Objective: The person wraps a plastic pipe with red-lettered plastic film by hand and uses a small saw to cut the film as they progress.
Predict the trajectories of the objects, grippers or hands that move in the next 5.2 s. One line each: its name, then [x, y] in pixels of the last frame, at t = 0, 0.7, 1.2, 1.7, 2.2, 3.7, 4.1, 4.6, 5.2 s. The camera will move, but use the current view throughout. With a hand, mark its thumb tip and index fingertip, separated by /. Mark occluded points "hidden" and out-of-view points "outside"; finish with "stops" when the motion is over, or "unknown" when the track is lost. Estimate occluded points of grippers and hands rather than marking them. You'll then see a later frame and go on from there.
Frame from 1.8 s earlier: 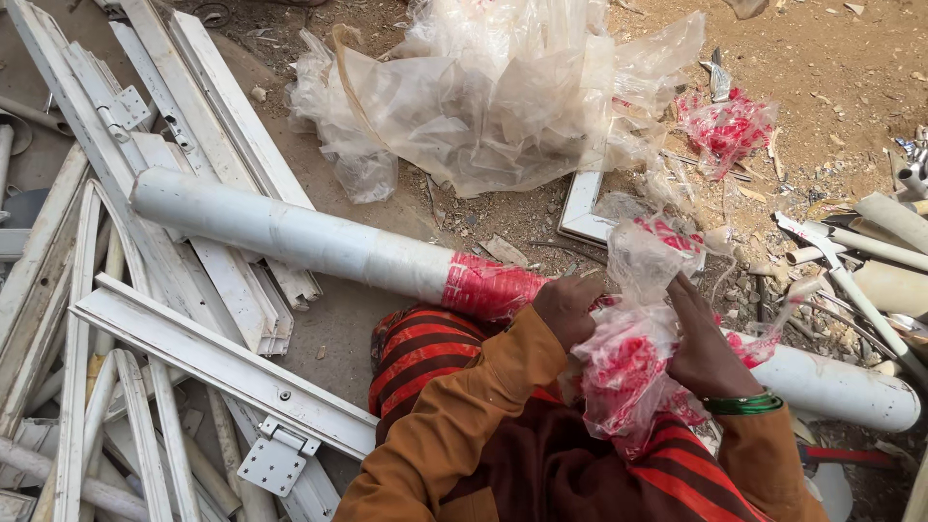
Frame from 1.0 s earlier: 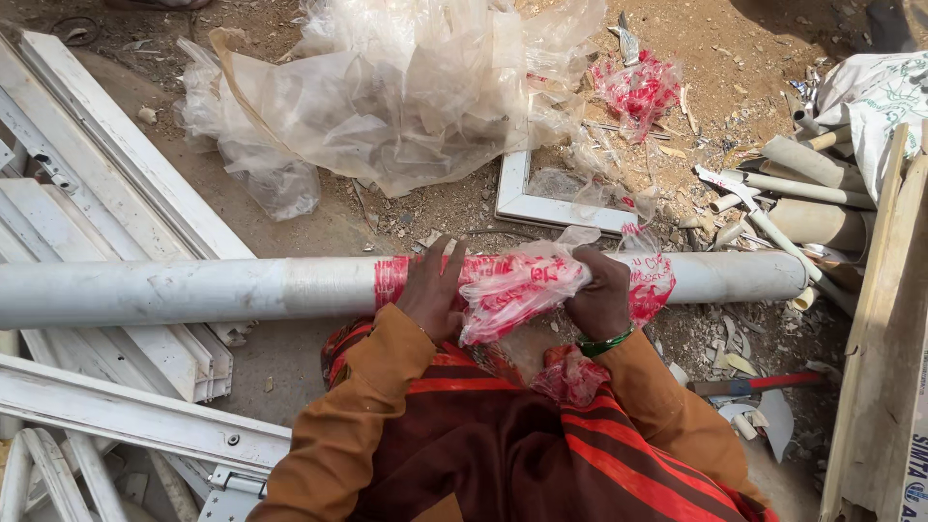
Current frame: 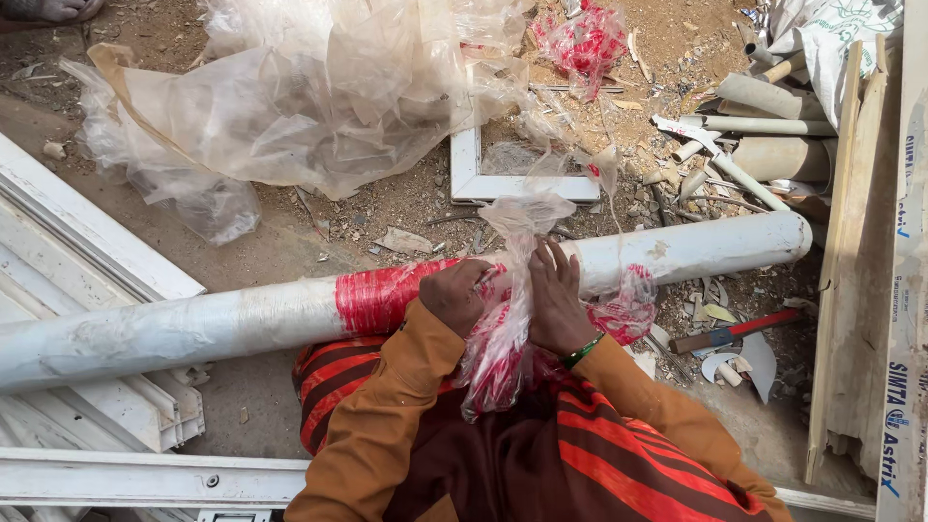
long white plastic pipe: [377, 300] [406, 284] [408, 263] [406, 292] [405, 301] [414, 292] [402, 280] [404, 287] [399, 296]
red-lettered clear plastic film: [508, 319] [497, 307] [585, 232] [647, 291] [566, 268] [546, 291] [644, 257] [577, 264] [505, 207]
left hand: [496, 289]/[486, 270] [450, 320]/[435, 238] [468, 290]/[451, 256] [525, 238]/[531, 234] [521, 273]/[551, 246] [550, 303]/[512, 204] [577, 261]/[563, 206] [518, 232]/[525, 205] [458, 221]/[477, 164]
right hand: [535, 306]/[531, 249] [523, 291]/[534, 271] [612, 213]/[637, 198] [637, 273]/[685, 196] [551, 248]/[567, 235] [562, 244]/[573, 214] [630, 294]/[660, 224] [559, 311]/[582, 232] [549, 281]/[546, 248]

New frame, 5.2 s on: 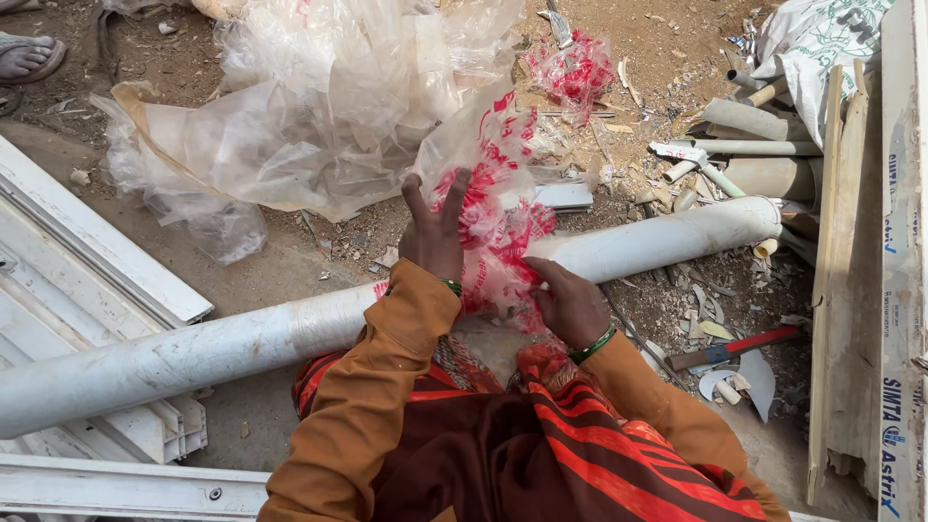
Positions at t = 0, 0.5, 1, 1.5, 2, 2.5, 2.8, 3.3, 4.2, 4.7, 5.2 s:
long white plastic pipe: [392, 307] [388, 308] [392, 305] [410, 312] [403, 310] [414, 305] [409, 301] [419, 315] [414, 291] [418, 305] [407, 291]
red-lettered clear plastic film: [490, 218] [511, 243] [536, 216] [522, 232] [519, 258] [513, 253] [516, 254] [516, 275] [432, 223] [427, 245] [432, 244]
small red-bladed hand saw: [732, 348] [732, 348] [732, 348] [732, 348] [732, 348] [732, 348] [732, 348] [732, 348] [698, 358] [656, 296] [598, 232]
left hand: [445, 232]/[461, 177] [476, 260]/[494, 220] [498, 271]/[441, 221] [518, 268]/[500, 251] [509, 305]/[479, 224] [485, 323]/[444, 272] [478, 313]/[453, 278] [514, 317]/[484, 264] [490, 250]/[541, 225] [536, 277]/[521, 277] [523, 275]/[509, 278]
right hand: [537, 287]/[532, 255] [567, 255]/[551, 199] [522, 241]/[533, 230] [566, 264]/[598, 236] [523, 291]/[533, 244] [523, 278]/[522, 246] [536, 280]/[522, 259] [509, 313]/[485, 283] [685, 363]/[730, 360] [605, 316]/[604, 319] [571, 260]/[581, 272]

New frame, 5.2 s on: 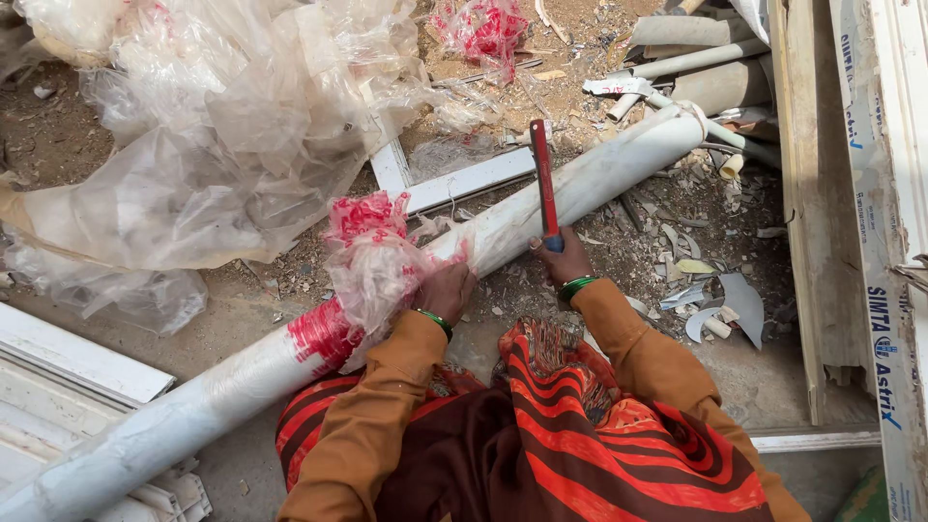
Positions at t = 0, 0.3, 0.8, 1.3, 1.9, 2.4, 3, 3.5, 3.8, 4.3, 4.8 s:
red-lettered clear plastic film: [377, 261] [371, 244] [379, 250] [382, 251] [385, 249] [383, 246] [381, 246] [370, 247] [360, 247] [365, 250] [349, 250]
small red-bladed hand saw: [548, 203] [538, 229] [529, 240] [516, 229] [520, 267] [518, 281] [492, 240] [476, 245] [475, 275] [510, 254] [520, 228]
left hand: [478, 269]/[466, 275] [489, 251]/[475, 242] [506, 255]/[482, 239] [498, 244]/[489, 245] [489, 232]/[484, 235] [484, 233]/[479, 237] [478, 237]/[477, 245] [454, 234]/[455, 242] [434, 235]/[438, 242] [433, 236]/[434, 245] [428, 274]/[419, 267]
right hand: [531, 236]/[546, 244] [547, 254]/[535, 266] [536, 269]/[542, 227] [522, 261]/[532, 218] [530, 311]/[532, 268] [532, 328]/[534, 280] [498, 264]/[491, 239] [486, 275]/[478, 242] [486, 305]/[482, 261] [508, 272]/[528, 227] [508, 248]/[530, 209]

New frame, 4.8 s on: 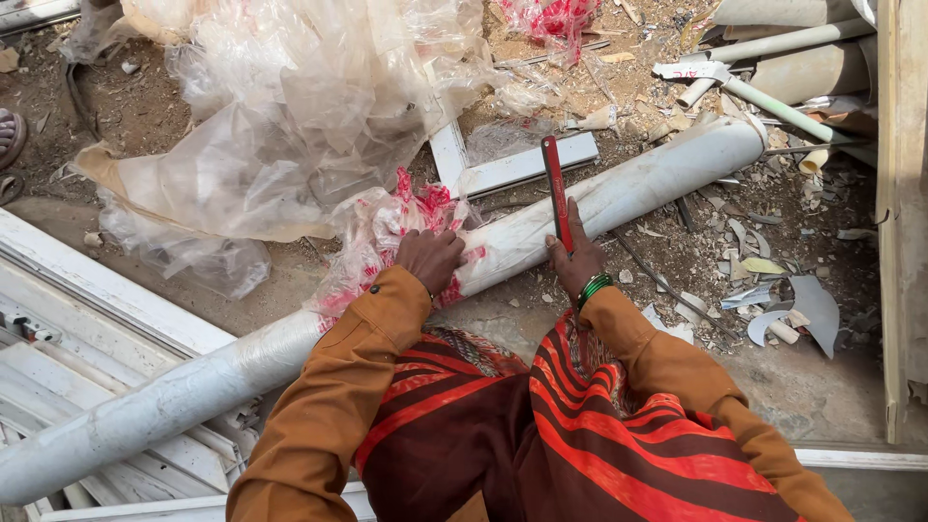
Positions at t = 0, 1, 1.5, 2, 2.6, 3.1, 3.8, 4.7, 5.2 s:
long white plastic pipe: [399, 290] [408, 261] [402, 263] [391, 272] [388, 263] [366, 268] [398, 269] [405, 263] [388, 273]
red-lettered clear plastic film: [389, 232] [412, 202] [404, 201] [407, 200] [398, 190] [355, 210] [370, 218] [385, 218] [380, 220]
small red-bladed hand saw: [561, 218] [572, 180] [510, 225] [496, 209] [486, 274] [474, 264] [476, 197] [461, 271] [450, 283]
left hand: [465, 260]/[456, 253] [483, 221]/[478, 220] [486, 222]/[481, 231] [477, 223]/[480, 226] [428, 203]/[436, 208] [347, 231]/[349, 228] [449, 291]/[436, 233] [409, 247]/[403, 245] [387, 232]/[385, 243]
right hand: [548, 237]/[574, 198] [557, 204]/[594, 170] [505, 247]/[517, 198] [490, 233]/[496, 186] [488, 304]/[486, 256] [486, 302]/[480, 250] [470, 238]/[482, 199] [475, 295]/[465, 251] [465, 313]/[453, 267]

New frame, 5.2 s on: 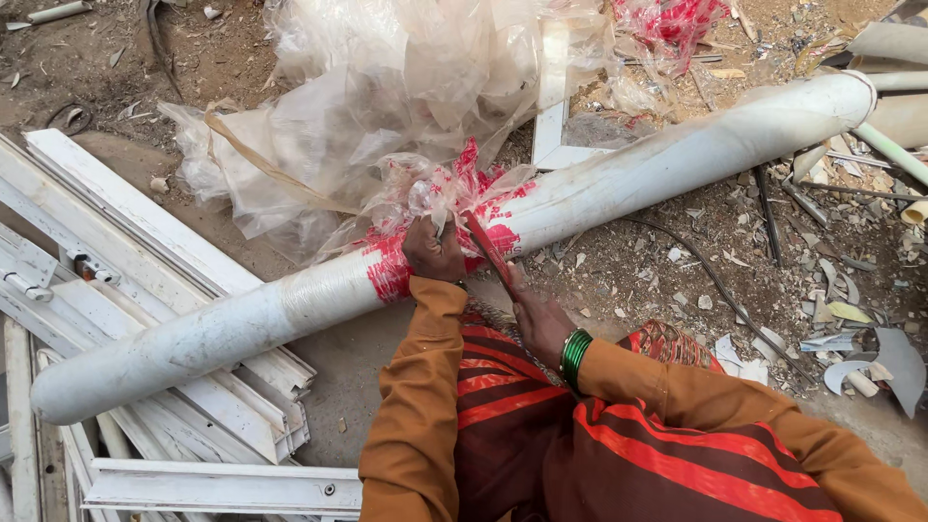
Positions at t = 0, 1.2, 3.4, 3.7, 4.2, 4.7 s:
long white plastic pipe: [442, 249] [440, 249] [468, 268] [438, 254] [438, 254] [429, 252]
red-lettered clear plastic film: [442, 196] [395, 196] [434, 181] [434, 181] [434, 181] [422, 154]
small red-bladed hand saw: [502, 270] hidden [638, 308] stops
left hand: [448, 208]/[443, 219] [483, 249]/[478, 246] [446, 299]/[414, 255] [387, 270]/[380, 235] [388, 272]/[367, 228] [397, 291]/[352, 258]
right hand: [512, 302]/[507, 253] [488, 276]/[474, 273] unknown

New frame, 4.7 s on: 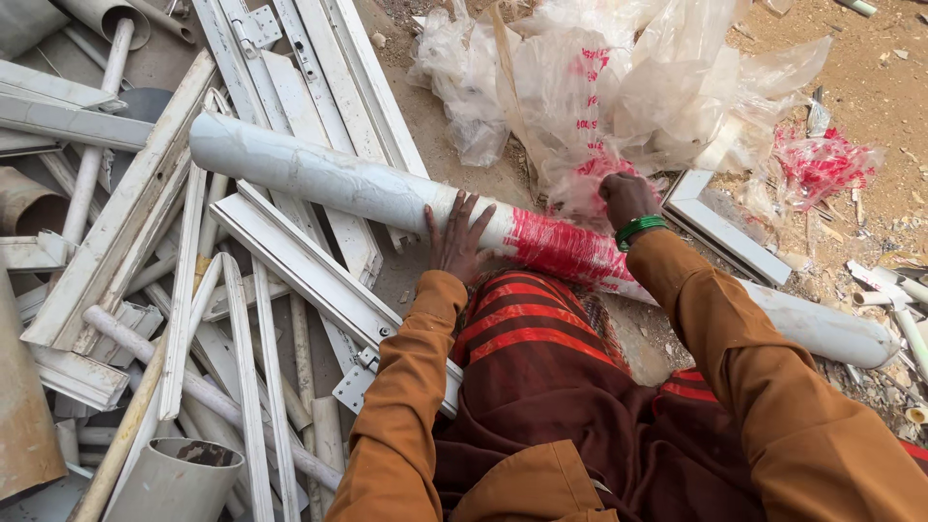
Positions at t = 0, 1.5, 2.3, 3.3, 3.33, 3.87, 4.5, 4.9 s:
long white plastic pipe: [551, 244] [590, 269] [608, 276] [593, 272] [595, 271] [617, 300] [633, 343] [625, 343]
red-lettered clear plastic film: [597, 167] [624, 188] stops
left hand: [499, 257]/[488, 207] [528, 265]/[548, 235] [550, 288]/[561, 287] [542, 226]/[538, 223] [542, 220]/[538, 217] [648, 227]/[643, 221] [621, 289]/[613, 287] [746, 219]/[733, 205]
right hand: [606, 195]/[603, 188] [729, 245]/[693, 231] unknown

